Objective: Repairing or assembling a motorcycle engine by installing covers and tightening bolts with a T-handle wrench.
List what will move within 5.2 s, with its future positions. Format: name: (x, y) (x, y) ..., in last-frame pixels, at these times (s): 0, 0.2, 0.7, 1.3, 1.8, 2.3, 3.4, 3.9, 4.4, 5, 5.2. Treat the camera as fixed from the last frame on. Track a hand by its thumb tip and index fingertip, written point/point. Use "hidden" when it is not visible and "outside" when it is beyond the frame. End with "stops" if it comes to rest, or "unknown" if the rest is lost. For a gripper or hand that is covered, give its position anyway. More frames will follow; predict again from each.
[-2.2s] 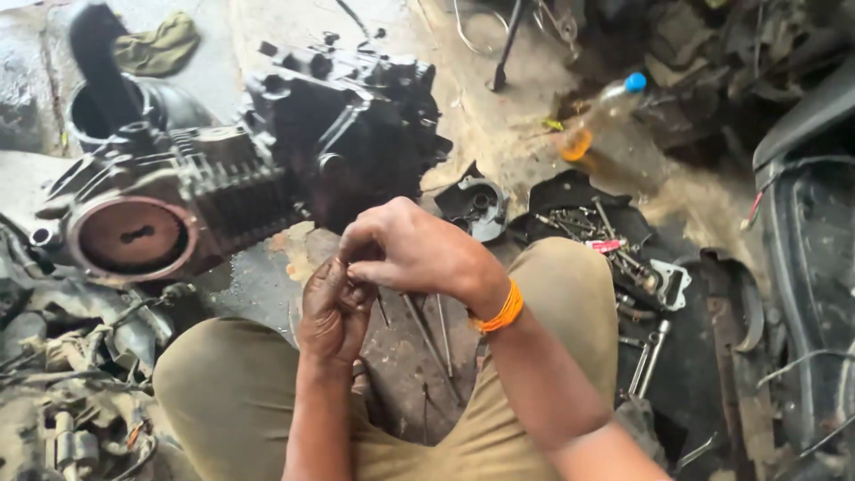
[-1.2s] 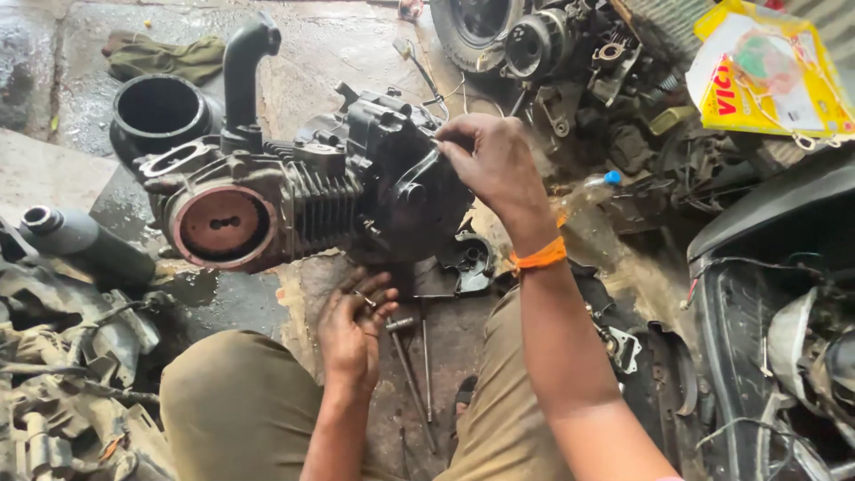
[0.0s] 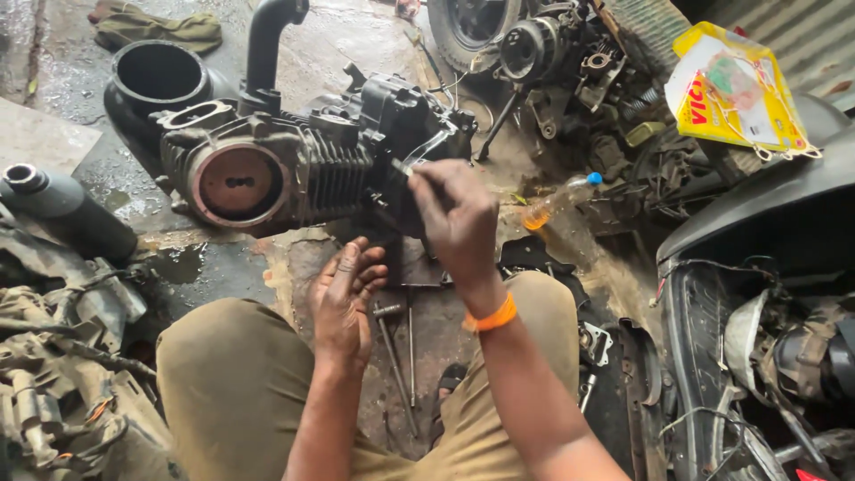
short steel bolt: (402, 167) (392, 153) (383, 141) hidden hidden hidden hidden hidden hidden hidden hidden
long steel bolt: hidden hidden hidden hidden hidden hidden hidden (580, 257) (564, 243) (496, 124) (427, 94)
right hand: (412, 181)/(413, 171) (403, 159)/(404, 150) (393, 154)/(392, 138) (358, 136)/(389, 143) (357, 141)/(389, 129) (364, 137)/(396, 143) (554, 218)/(563, 222) (576, 270)/(578, 261) (556, 256)/(557, 259) (518, 137)/(519, 124) (445, 102)/(448, 88)

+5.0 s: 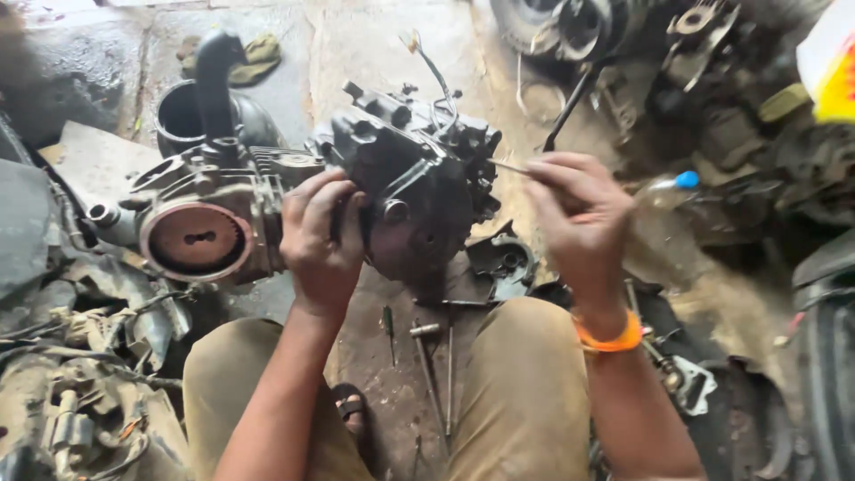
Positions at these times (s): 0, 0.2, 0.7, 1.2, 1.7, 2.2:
long steel bolt: (509, 167) (411, 144) (374, 122) stops
left hand: (354, 193)/(343, 178) (356, 196)/(354, 177) (369, 195)/(360, 173) stops
right hand: (535, 181)/(535, 166) (430, 152)/(433, 137) (389, 127)/(395, 117) (388, 129)/(390, 113) (389, 131)/(390, 116) (379, 122)/(395, 126)

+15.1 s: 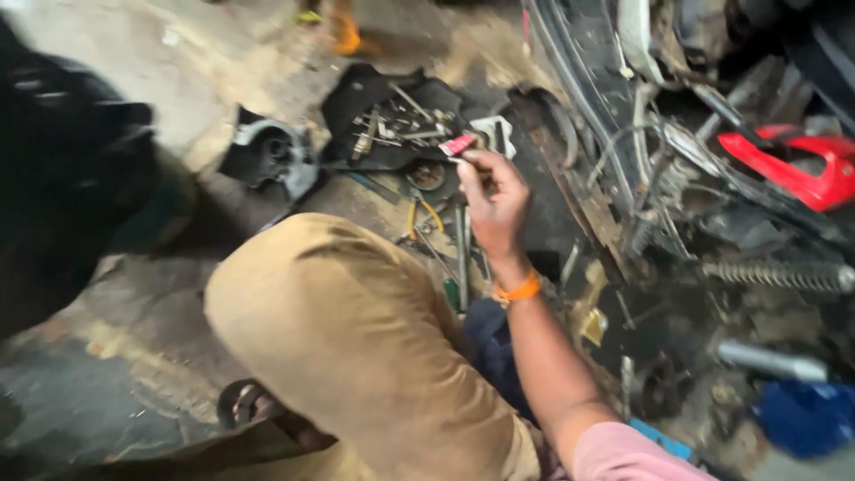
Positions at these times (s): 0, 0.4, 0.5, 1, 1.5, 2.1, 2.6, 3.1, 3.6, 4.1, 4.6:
short steel bolt: (454, 160) (151, 156) outside outside outside hidden hidden hidden hidden hidden hidden
long T-handle wrench: hidden (302, 308) (302, 308) (302, 308) (302, 308) (302, 308) (302, 308) (302, 308) (289, 279) (127, 334) (114, 408)
right hand: (463, 166)/(465, 155) (192, 162)/(182, 140) outside outside outside outside (218, 109)/(218, 126) (303, 281)/(302, 261) (269, 255)/(287, 254) (254, 205)/(268, 240) (295, 389)/(269, 353)

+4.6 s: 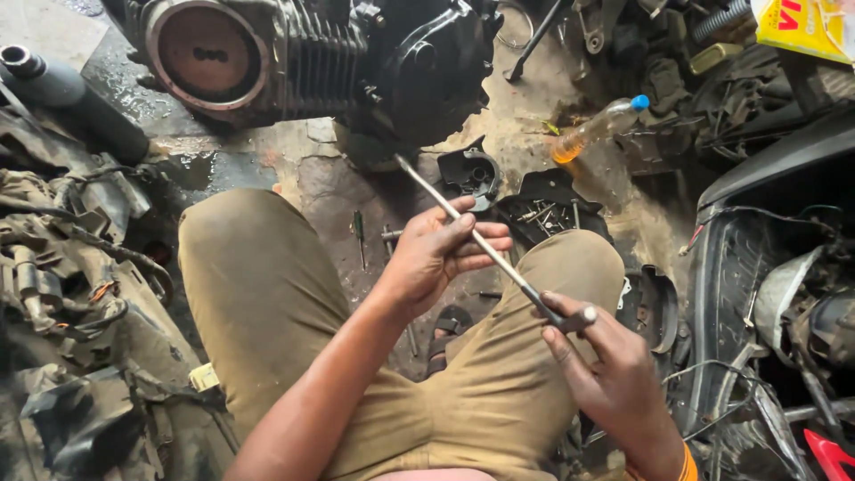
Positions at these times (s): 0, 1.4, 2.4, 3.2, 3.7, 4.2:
long T-handle wrench: (481, 242) (493, 228) (476, 237) (477, 234) (498, 227) (481, 237)
left hand: (466, 215)/(476, 200) (535, 238)/(546, 242) (520, 229)/(535, 236) (529, 234)/(545, 231) (541, 256)/(548, 243) (535, 248)/(540, 247)
right hand: (549, 331)/(554, 296) (681, 372)/(606, 404) (619, 424)/(623, 424) (607, 407)/(613, 412) (614, 402)/(616, 405) (583, 332)/(601, 308)

